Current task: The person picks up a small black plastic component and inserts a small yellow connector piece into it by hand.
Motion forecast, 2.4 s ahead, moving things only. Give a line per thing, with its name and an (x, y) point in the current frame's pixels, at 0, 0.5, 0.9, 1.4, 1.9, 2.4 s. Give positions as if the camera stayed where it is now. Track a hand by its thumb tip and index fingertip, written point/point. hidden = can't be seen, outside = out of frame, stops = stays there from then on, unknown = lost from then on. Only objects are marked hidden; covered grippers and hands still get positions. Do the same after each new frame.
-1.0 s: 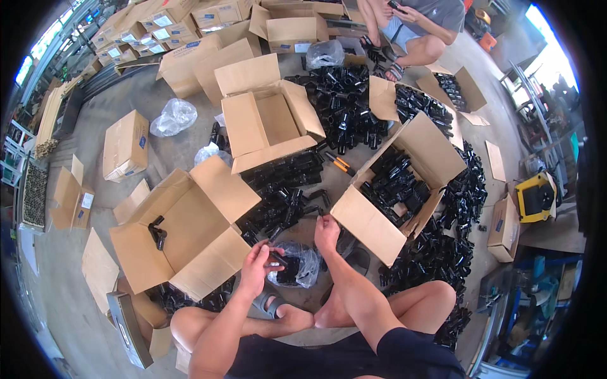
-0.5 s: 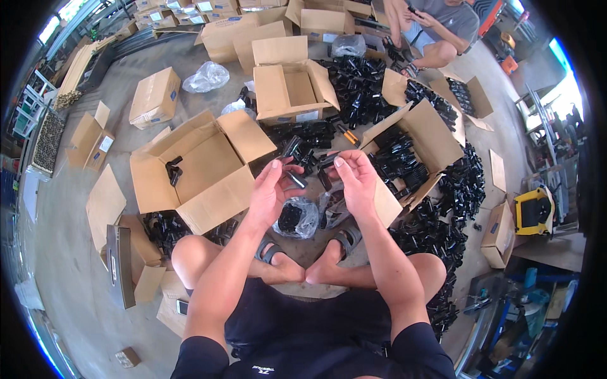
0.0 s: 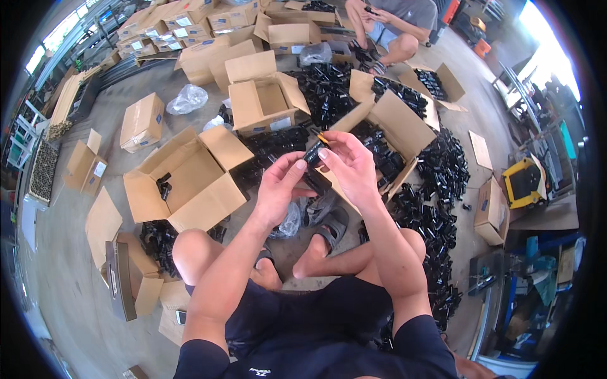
black L-shaped joint half: (311, 169) (322, 167) (317, 161) (264, 135) (270, 136) (284, 144)
black L-shaped joint half: (315, 156) (320, 157) (316, 153) (263, 127) (271, 132) (285, 141)
left hand: (300, 160)/(308, 154) (316, 165)/(318, 155) (313, 163)/(311, 152) (263, 138)/(260, 129) (270, 145)/(263, 132) (283, 153)/(276, 135)
right hand: (323, 152)/(325, 136) (331, 153)/(330, 137) (333, 147)/(331, 133) (289, 211)/(292, 211) (276, 215)/(278, 214) (305, 190)/(310, 188)

